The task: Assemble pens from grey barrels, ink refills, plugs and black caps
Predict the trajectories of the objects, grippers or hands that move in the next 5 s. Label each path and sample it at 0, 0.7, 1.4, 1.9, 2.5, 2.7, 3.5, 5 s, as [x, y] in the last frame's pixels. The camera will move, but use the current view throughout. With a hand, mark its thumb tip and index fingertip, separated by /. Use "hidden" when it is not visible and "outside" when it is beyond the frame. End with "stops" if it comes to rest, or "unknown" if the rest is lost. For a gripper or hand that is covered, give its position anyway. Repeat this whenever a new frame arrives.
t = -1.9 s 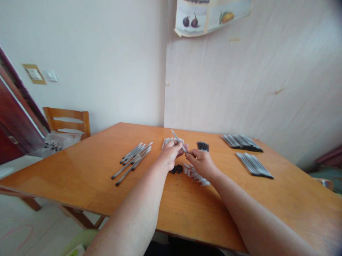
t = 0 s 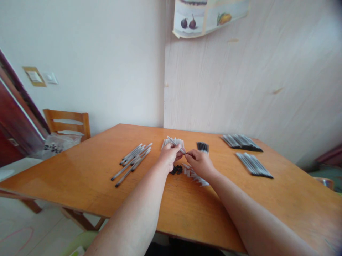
grey pen barrel: [176, 144] [167, 144] [172, 146] [157, 142] [161, 141] stops
small black pen plug: [185, 153] [180, 167] [179, 181] [179, 181] [179, 181] [179, 181] [179, 181] hidden
thin black ink refill: hidden hidden [182, 152] [184, 149] [209, 150] [208, 150] [211, 153] hidden
left hand: [182, 145]/[179, 146] [172, 142]/[172, 144] [178, 144]/[176, 146] [163, 140]/[164, 143] [167, 141]/[166, 144] stops
right hand: [186, 156]/[186, 158] [183, 165]/[182, 166] [186, 156]/[186, 159] [197, 155]/[196, 158] [213, 154]/[213, 157] [210, 154]/[211, 157] [209, 154]/[209, 155] [187, 165]/[188, 166]

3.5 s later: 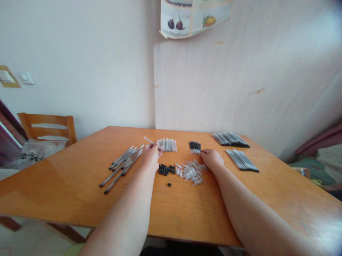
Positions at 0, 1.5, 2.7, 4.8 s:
left hand: [160, 142]/[158, 145] [159, 141]/[158, 144] [156, 148]/[156, 147] [146, 145]/[145, 149]
right hand: [201, 152]/[201, 154] [179, 165]/[181, 166] [211, 147]/[210, 150] [211, 147]/[209, 150]

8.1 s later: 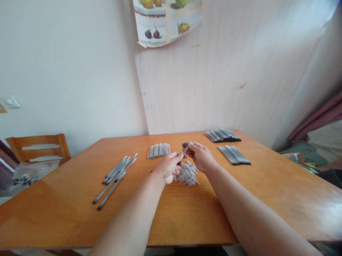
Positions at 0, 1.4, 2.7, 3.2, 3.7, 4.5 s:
grey pen barrel: [172, 161] [172, 157] [162, 153] [164, 151] stops
clear pen cap: [186, 150] [200, 146] [189, 149] hidden hidden hidden
small black pen plug: [152, 171] hidden [165, 166] [171, 163] [174, 158] [174, 157]
left hand: [184, 155]/[183, 158] [175, 153]/[177, 156] [165, 152]/[166, 150] [167, 150]/[166, 147] stops
right hand: [189, 142]/[188, 148] [197, 144]/[198, 148] [191, 154]/[188, 152] [172, 162]/[175, 170] [175, 159]/[176, 163] [174, 158]/[176, 159]

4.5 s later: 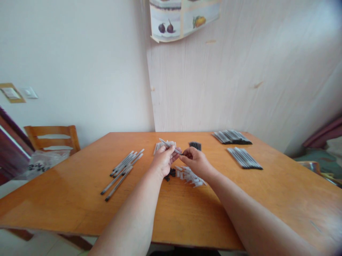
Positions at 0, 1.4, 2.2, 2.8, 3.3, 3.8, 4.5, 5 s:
grey pen barrel: [169, 146] [170, 147] [162, 147] [160, 148] [161, 147] [166, 148] [152, 146] [151, 147]
small black pen plug: [181, 155] [183, 154] [178, 160] [171, 175] [172, 175] hidden hidden hidden
thin black ink refill: hidden hidden hidden hidden hidden [180, 153] [178, 150] [203, 144]
left hand: [176, 146]/[174, 147] [178, 148]/[175, 148] [170, 145]/[169, 146] [167, 144]/[167, 146] [168, 145]/[168, 146] [175, 148]/[174, 149] [157, 145]/[157, 146] [157, 145]/[158, 147]
right hand: [181, 156]/[183, 158] [182, 154]/[185, 155] [180, 162]/[180, 163] [173, 178]/[171, 176] [174, 175]/[175, 171] [183, 156]/[183, 156] [191, 154]/[191, 156] [209, 149]/[208, 152]

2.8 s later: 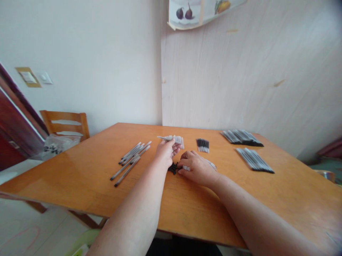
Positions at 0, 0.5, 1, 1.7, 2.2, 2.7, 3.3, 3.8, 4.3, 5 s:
grey pen barrel: [168, 141] [169, 140] [175, 142] [160, 139] [159, 139] [162, 139] [162, 140] [162, 140] [162, 140] [161, 137]
thin black ink refill: hidden hidden [188, 148] [186, 145] [211, 141] [209, 147] [208, 147] [208, 146] [209, 145] hidden
left hand: [176, 138]/[175, 140] [177, 139]/[176, 140] [184, 142]/[182, 143] [165, 137]/[165, 139] [165, 138]/[165, 140] [169, 140]/[168, 141] [169, 140]/[169, 141] [168, 140]/[168, 142] [168, 140]/[168, 141] [166, 144]/[162, 142]
right hand: [180, 171]/[178, 170] [181, 169]/[181, 165] [191, 151]/[191, 151] [200, 150]/[199, 152] [217, 147]/[216, 150] [211, 150]/[211, 152] [208, 150]/[208, 152] [209, 149]/[208, 154] [207, 150]/[207, 156] [209, 148]/[207, 153]

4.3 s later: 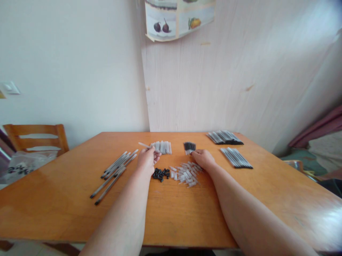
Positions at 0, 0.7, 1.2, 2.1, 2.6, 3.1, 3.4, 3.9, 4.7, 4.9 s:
grey pen with black end: [107, 190] [107, 190] hidden hidden hidden hidden [104, 181] [144, 163] [180, 156] [180, 157]
clear pen cap: hidden hidden hidden hidden hidden hidden hidden [155, 149] [189, 148] [189, 148]
left hand: [155, 147]/[155, 148] [153, 151]/[149, 150] [152, 152]/[151, 151] [152, 150]/[150, 151] [140, 152]/[139, 154] [120, 178]/[116, 181] [117, 181]/[114, 184] [154, 158]/[152, 161] [183, 155]/[184, 160] [184, 155]/[185, 160]

